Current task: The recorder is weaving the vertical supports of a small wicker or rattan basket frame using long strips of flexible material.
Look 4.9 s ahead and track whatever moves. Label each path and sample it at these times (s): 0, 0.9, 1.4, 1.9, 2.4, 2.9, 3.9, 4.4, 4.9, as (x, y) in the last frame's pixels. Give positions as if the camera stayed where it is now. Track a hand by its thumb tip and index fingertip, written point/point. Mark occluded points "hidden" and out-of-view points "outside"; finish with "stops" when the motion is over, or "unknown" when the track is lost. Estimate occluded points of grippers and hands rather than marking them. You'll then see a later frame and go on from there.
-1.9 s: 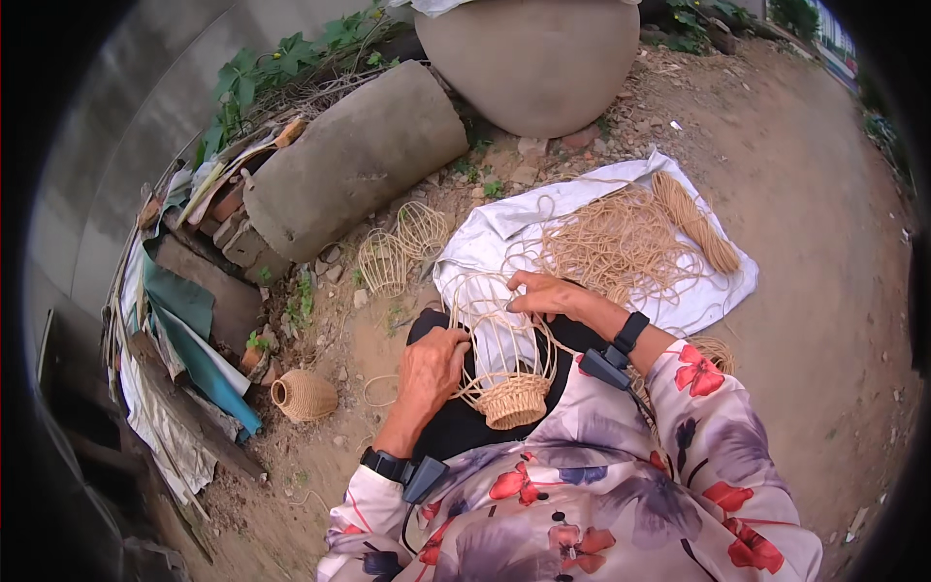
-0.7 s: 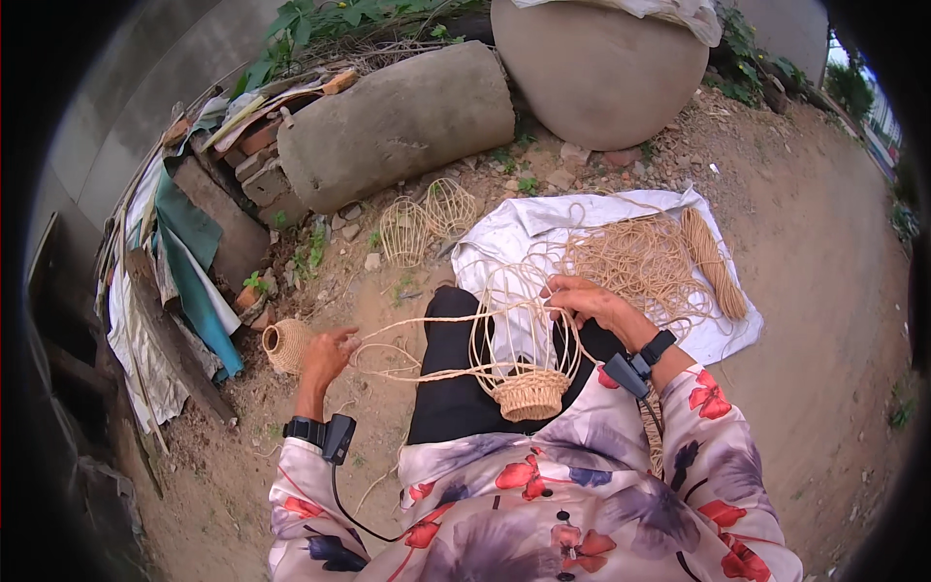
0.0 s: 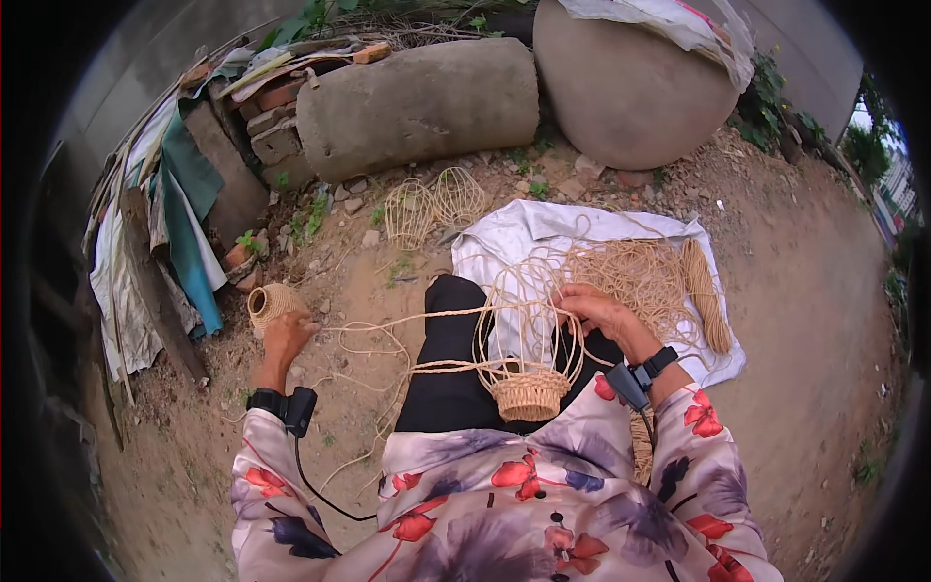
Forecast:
partly woven wicker basket frame: (527, 358) (510, 358) (530, 383) (526, 387) (535, 392) (530, 382) (531, 374) (531, 375) (547, 387)
long tan weaving strand: (393, 323) (400, 364) (375, 338) stops
left hand: (315, 328)/(308, 316) (423, 342)/(423, 322) (523, 428)/(532, 376) (493, 324)/(502, 324) (501, 337)/(504, 340) (507, 356)/(502, 365) (507, 346)/(506, 346) (469, 324)/(476, 328) (479, 347)/(478, 338)
right hand: (557, 304)/(554, 307) (537, 306)/(536, 315) (547, 321)/(544, 329) (570, 329)/(571, 326) (560, 337)/(557, 332) (559, 372)/(561, 372) (557, 365)/(557, 364) (561, 315)/(543, 318) (580, 330)/(586, 328)

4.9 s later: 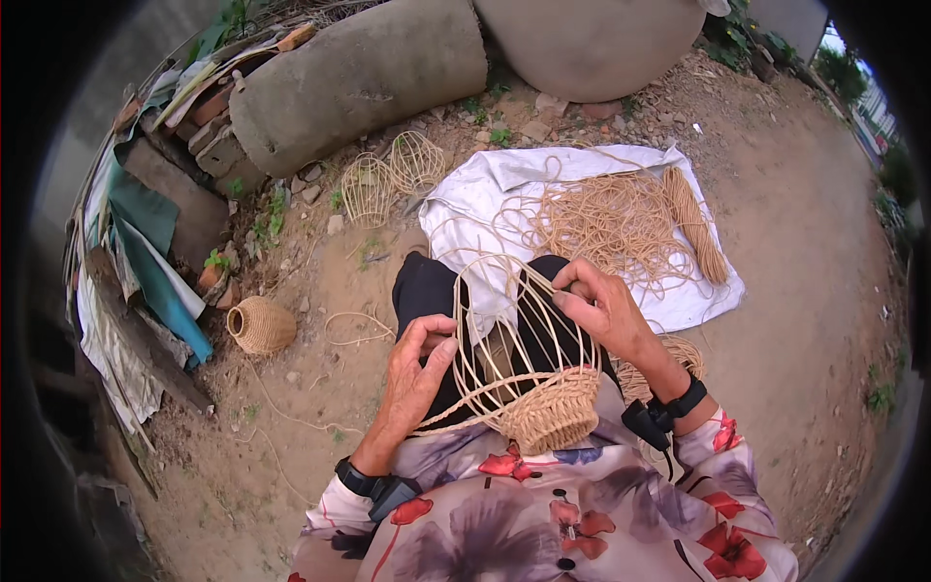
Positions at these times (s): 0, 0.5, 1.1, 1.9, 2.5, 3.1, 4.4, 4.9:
partly woven wicker basket frame: (532, 371) (507, 344) (509, 343) (509, 342) (505, 334) stops
long tan weaving strand: (358, 329) (358, 329) (425, 321) (424, 299) (430, 352) (436, 257) (549, 302) (516, 319)
left hand: (451, 341)/(450, 328) (444, 313)/(438, 301) (428, 356)/(455, 339) (480, 326)/(471, 298) (431, 354)/(427, 356) (456, 322)/(453, 313) (446, 350)/(447, 340) (446, 344)/(459, 337)
right hand: (559, 303)/(567, 297) (546, 306)/(556, 294) (507, 280)/(516, 256) (517, 286)/(518, 260) (524, 282)/(526, 256) (529, 286)/(531, 261) (616, 319)/(615, 312) (525, 274)/(533, 240)

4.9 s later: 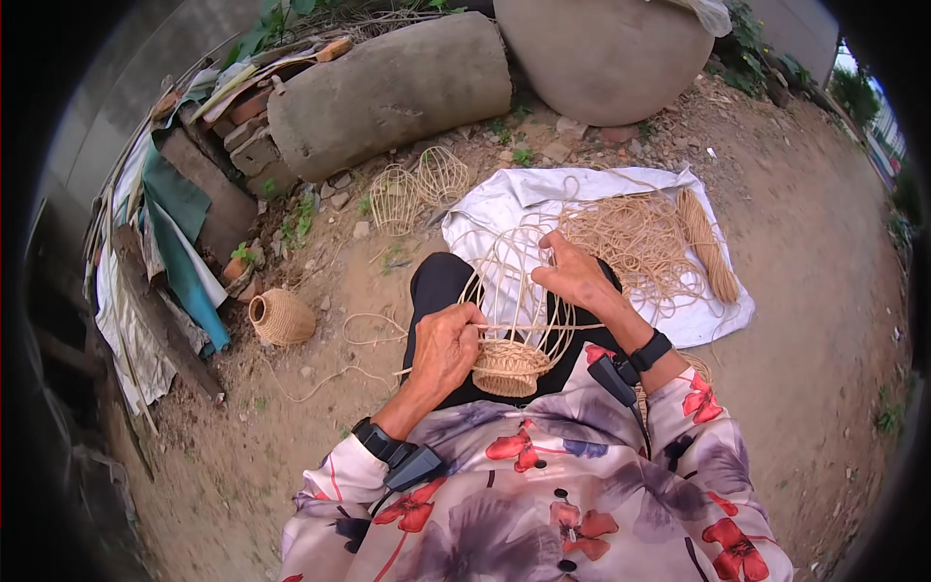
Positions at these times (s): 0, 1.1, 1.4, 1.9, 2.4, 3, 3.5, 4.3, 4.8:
long tan weaving strand: (531, 329) (484, 277) (515, 269) (452, 340) (486, 336) (459, 313) (497, 273) (450, 343) (485, 328)
left hand: (463, 327)/(475, 323) (473, 292)/(473, 291) (504, 295)/(502, 283) (429, 351)/(421, 340) (470, 344)/(470, 333) (464, 293)/(472, 298) (492, 296)/(501, 279) (428, 350)/(428, 336) (479, 334)/(481, 325)
right hand: (540, 270)/(550, 242) (543, 278)/(549, 251) (550, 276)/(556, 249) (550, 270)/(557, 245) (554, 272)/(558, 249) (556, 273)/(558, 250) (553, 251)/(565, 233) (525, 267)/(528, 233) (519, 263)/(526, 237)

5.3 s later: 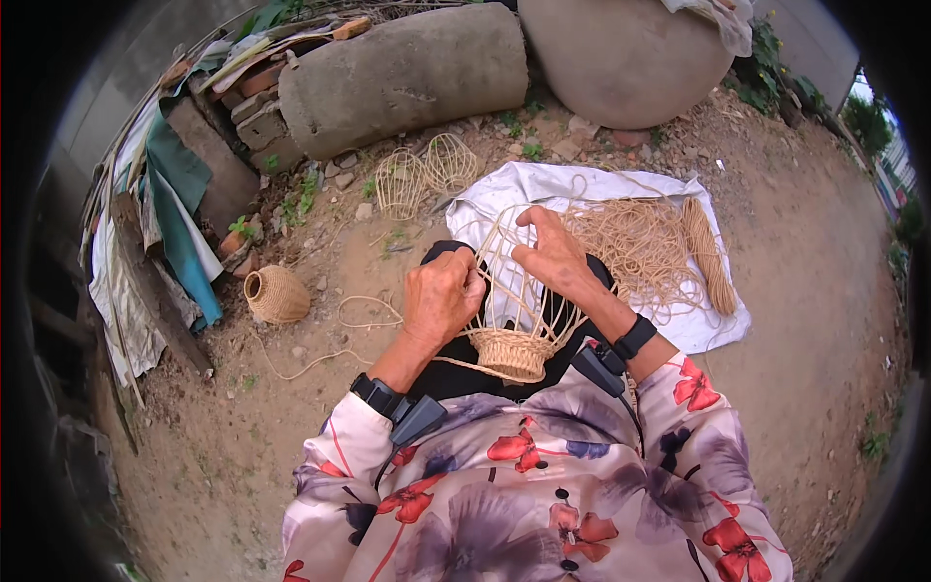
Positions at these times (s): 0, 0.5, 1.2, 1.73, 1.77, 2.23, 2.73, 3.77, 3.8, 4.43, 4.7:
long tan weaving strand: (484, 272) (438, 280) (528, 282) (547, 282) (546, 281) (464, 290) (411, 308) (379, 301) (376, 304) (473, 323) (487, 326)
left hand: (468, 273)/(466, 270) (399, 287)/(396, 263) (477, 278)/(481, 270) (478, 293)/(484, 279) (478, 293)/(482, 279) (429, 295)/(424, 297) (377, 303)/(379, 267) (318, 279)/(312, 282) (308, 281)/(301, 284) (463, 320)/(461, 310) (469, 319)/(464, 316)
right hand: (520, 253)/(525, 225) (518, 250)/(525, 227) (573, 326)/(575, 296) (619, 225)/(625, 205) (599, 231)/(606, 209) (545, 250)/(546, 206) (549, 246)/(554, 209) (551, 245)/(558, 206) (550, 245)/(558, 206) (539, 234)/(549, 209) (580, 290)/(585, 280)

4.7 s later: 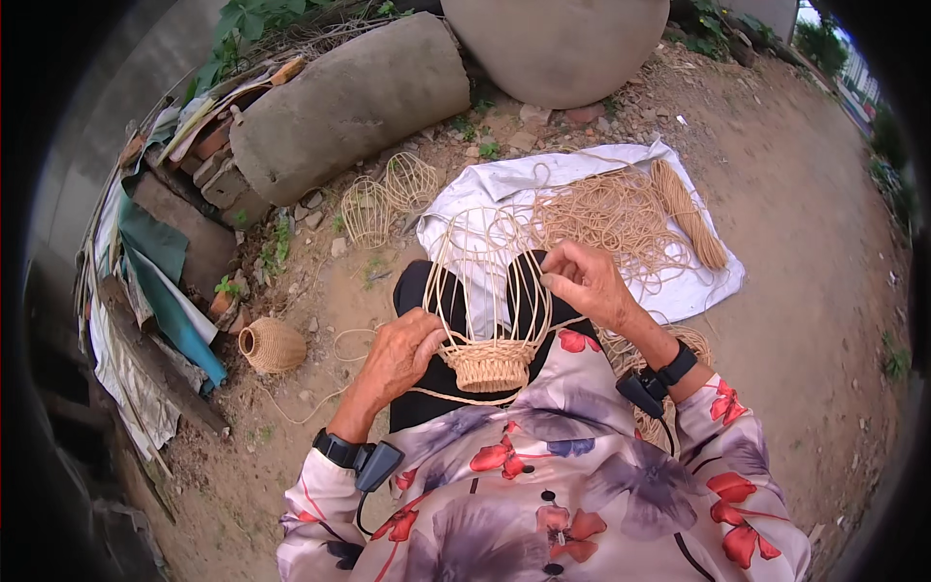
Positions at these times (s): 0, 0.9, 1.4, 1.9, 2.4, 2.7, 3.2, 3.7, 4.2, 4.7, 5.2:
partly woven wicker basket frame: (489, 319) (491, 321) (491, 323) (492, 315) (494, 322) (492, 316) (493, 318) (512, 301) (502, 289) (500, 313) (501, 308)
long tan weaving strand: (463, 340) (514, 343) (616, 259) (481, 328) (448, 325) (347, 339) (442, 336) (298, 318) (418, 304) (422, 271) (451, 270)
left hand: (442, 337)/(439, 335) (445, 335)/(452, 324) (442, 352)/(452, 336) (447, 343)/(445, 333) (414, 333)/(408, 331) (333, 327)/(328, 311) (431, 344)/(427, 340) (300, 327)/(297, 325) (438, 310)/(450, 311) (466, 300)/(465, 280) (480, 288)/(486, 264)
right hand: (548, 286)/(552, 274) (542, 345)/(547, 339) (688, 177)/(688, 176) (542, 256)/(542, 219) (515, 263)/(494, 224) (510, 262)/(501, 223) (516, 260)/(505, 225) (550, 258)/(543, 223) (555, 239)/(555, 217) (543, 269)/(539, 233) (491, 234)/(497, 208)

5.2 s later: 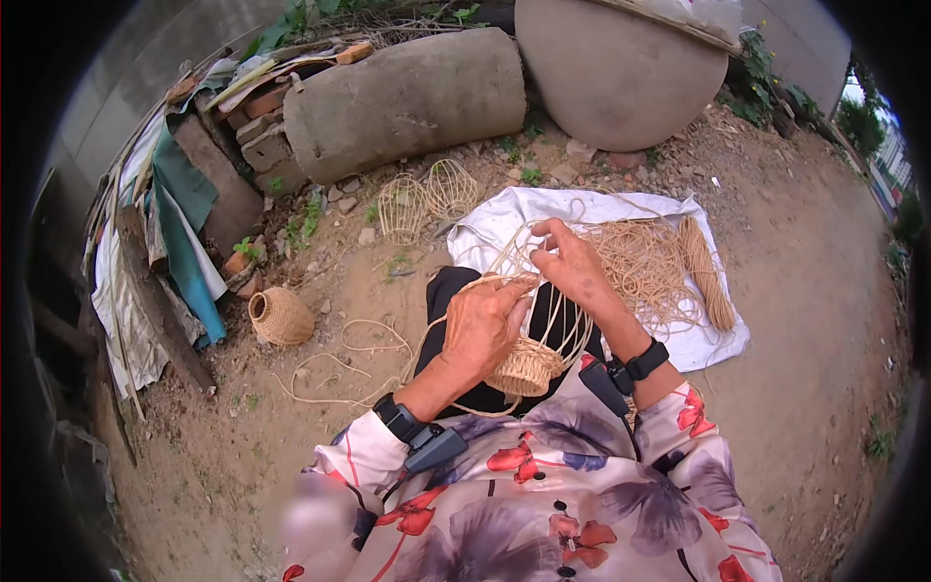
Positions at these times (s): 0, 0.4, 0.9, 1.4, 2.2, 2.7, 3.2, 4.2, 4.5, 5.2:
partly woven wicker basket frame: (532, 323) (532, 317) (533, 319) (521, 322) (519, 326) (528, 341) stops
long tan weaving strand: (495, 278) (464, 306) (482, 259) (480, 248) (474, 257) (477, 270) (602, 335) (528, 337) (454, 306) (419, 296)
left hand: (519, 300)/(530, 279) (450, 316)/(442, 312) (486, 283)/(494, 286) (509, 302)/(511, 284) (493, 311)/(490, 309) (516, 319)/(524, 298) (481, 344)/(481, 327) (494, 335)/(497, 329) (416, 305)/(418, 292) (365, 291)/(363, 279)
right hand: (536, 253)/(545, 230) (563, 253)/(562, 240) (564, 256)/(563, 243) (560, 272)/(563, 252) (563, 282)/(564, 261) (544, 272)/(543, 247) (724, 333)/(726, 341) (554, 295)/(561, 273) (554, 299)/(548, 275) (559, 297)/(550, 271)

